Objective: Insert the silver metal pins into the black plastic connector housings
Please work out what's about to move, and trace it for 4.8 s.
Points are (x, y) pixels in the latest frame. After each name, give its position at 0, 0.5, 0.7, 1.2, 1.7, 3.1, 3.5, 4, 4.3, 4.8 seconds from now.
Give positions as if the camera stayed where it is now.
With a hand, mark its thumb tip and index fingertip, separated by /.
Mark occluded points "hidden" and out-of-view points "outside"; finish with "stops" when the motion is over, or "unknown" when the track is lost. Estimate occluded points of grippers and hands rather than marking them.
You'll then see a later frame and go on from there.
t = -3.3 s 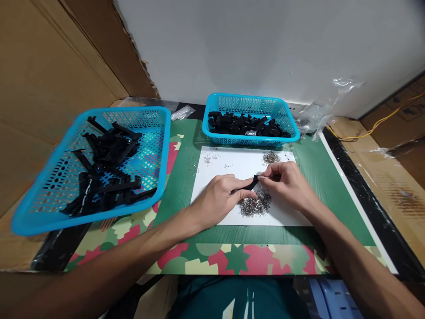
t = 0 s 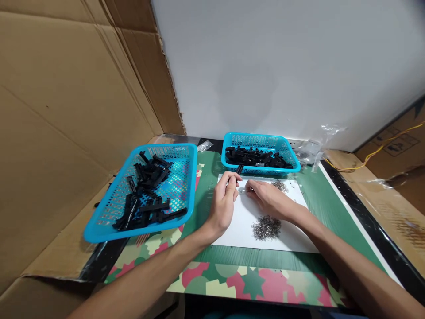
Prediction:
black plastic connector housing: (238, 174) (250, 180) (242, 174) (239, 171) (250, 177) (254, 180) (252, 180) (253, 182) (252, 180) (248, 177)
left hand: (236, 175)/(241, 183) (257, 190)/(255, 190) (247, 181)/(247, 183) (244, 179)/(246, 183) (257, 188)/(257, 194) (259, 189)/(260, 193) (261, 194)/(258, 195) (263, 196)/(254, 199) (261, 193)/(256, 194) (256, 190)/(252, 192)
right hand: (250, 191)/(250, 195) (259, 187)/(259, 191) (250, 202)/(251, 206) (240, 223)/(237, 227) (261, 188)/(262, 190) (259, 194)/(261, 196) (258, 193)/(259, 196) (260, 196)/(259, 198) (261, 195)/(259, 197) (259, 193)/(256, 192)

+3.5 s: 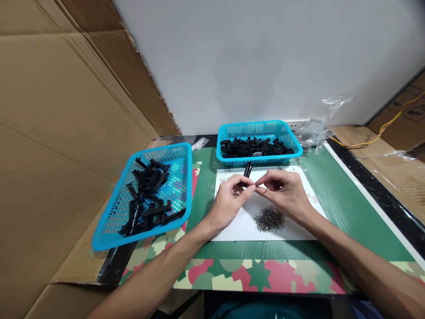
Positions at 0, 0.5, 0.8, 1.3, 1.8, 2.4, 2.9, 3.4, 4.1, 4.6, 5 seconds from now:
black plastic connector housing: (247, 173) (248, 175) (247, 173) (243, 170) (243, 168) (249, 175) (252, 177) (253, 178) (253, 180) (259, 180) (251, 187)
thin silver metal rod tool: hidden hidden hidden hidden hidden (270, 208) (270, 209) (269, 211) (270, 212) (274, 199) (271, 198)
left hand: (258, 187)/(256, 187) (259, 189)/(251, 192) (257, 186)/(253, 187) (252, 183)/(250, 185) (248, 180)/(253, 181) (257, 190)/(244, 161) (255, 192)/(251, 164) (254, 192)/(251, 166) (252, 195)/(253, 170) (256, 187)/(261, 181) (254, 192)/(251, 187)
right hand: (254, 186)/(257, 188) (256, 189)/(255, 191) (257, 188)/(256, 190) (255, 186)/(252, 185) (262, 185)/(262, 188) (263, 188)/(261, 198) (265, 190)/(265, 202) (264, 190)/(265, 201) (261, 193)/(260, 204) (262, 186)/(256, 190) (259, 189)/(255, 192)

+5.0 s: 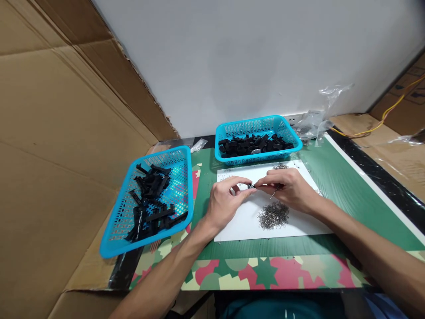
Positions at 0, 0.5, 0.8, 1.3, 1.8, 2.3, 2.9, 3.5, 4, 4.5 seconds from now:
black plastic connector housing: (252, 185) (262, 187) (263, 190) (259, 193) (262, 191) (258, 180) (229, 160) (234, 134) hidden hidden
left hand: (255, 191)/(252, 185) (256, 194)/(254, 187) (256, 196)/(257, 191) (257, 196)/(258, 194) (259, 196)/(258, 192) (258, 191)/(253, 187) (239, 160)/(235, 155) (239, 138)/(240, 136) (230, 137)/(234, 137) (175, 165)/(171, 158)
right hand: (260, 187)/(256, 190) (266, 177)/(259, 180) (255, 178)/(262, 177) (253, 181)/(260, 183) (257, 177)/(263, 179) (285, 150)/(279, 152) (272, 166)/(263, 166) (287, 155)/(277, 156) (295, 160)/(294, 162) (292, 171)/(293, 173)

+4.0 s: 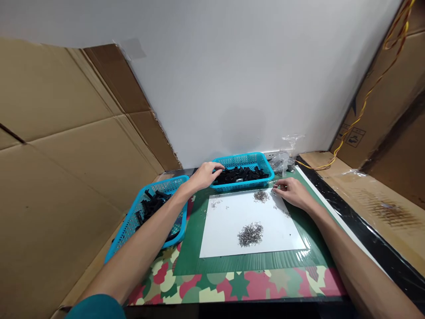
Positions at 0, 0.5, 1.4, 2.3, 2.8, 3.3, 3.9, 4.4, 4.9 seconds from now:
black plastic connector housing: hidden hidden (161, 207) (244, 195) (242, 196) (241, 198) stops
left hand: (222, 170)/(226, 170) (179, 191)/(177, 185) (166, 208)/(170, 200) (245, 204)/(241, 204) (244, 206)/(246, 210) (245, 208)/(248, 211) (245, 207)/(246, 214) (243, 206)/(242, 215) (240, 203)/(243, 205)
right hand: (273, 188)/(273, 191) (272, 198)/(273, 200) (271, 195)/(272, 197) (271, 191)/(275, 195) (271, 195)/(274, 198) (253, 206)/(259, 208) (245, 209)/(248, 211) (249, 210)/(247, 213) (254, 196)/(255, 200)

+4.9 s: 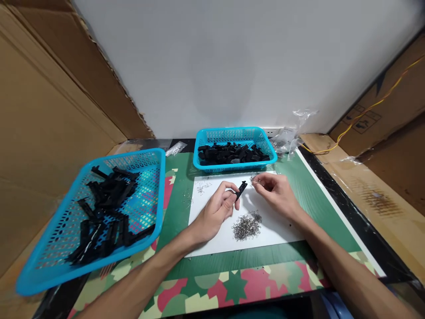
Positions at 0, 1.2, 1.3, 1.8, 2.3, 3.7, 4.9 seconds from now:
black plastic connector housing: (240, 191) (244, 198) (243, 199) (246, 204) (247, 208) (246, 204) (237, 182)
left hand: (238, 194)/(239, 195) (244, 200)/(241, 204) (243, 200)/(240, 204) (246, 202)/(242, 209) (248, 203)/(247, 210) (247, 202)/(243, 210) (242, 194)/(241, 198)
right hand: (254, 185)/(254, 189) (253, 192)/(251, 194) (252, 192)/(251, 194) (257, 199)/(255, 201) (257, 199)/(259, 203) (251, 181)/(258, 185) (258, 198)/(259, 203)

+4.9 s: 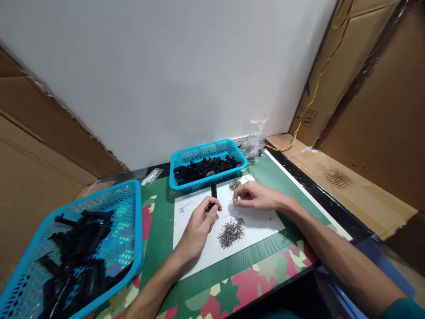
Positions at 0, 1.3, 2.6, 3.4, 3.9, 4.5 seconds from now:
black plastic connector housing: (214, 194) (214, 198) (215, 201) (216, 200) (220, 200) (224, 206)
left hand: (219, 204)/(221, 208) (221, 209)/(221, 214) (224, 211)/(223, 217) (219, 211)/(214, 191) (220, 211)/(220, 197) (217, 205)/(232, 208)
right hand: (236, 204)/(238, 208) (220, 210)/(221, 212) (224, 210)/(224, 213) (231, 211)/(224, 218) (230, 212)/(225, 218) (230, 210)/(223, 214)

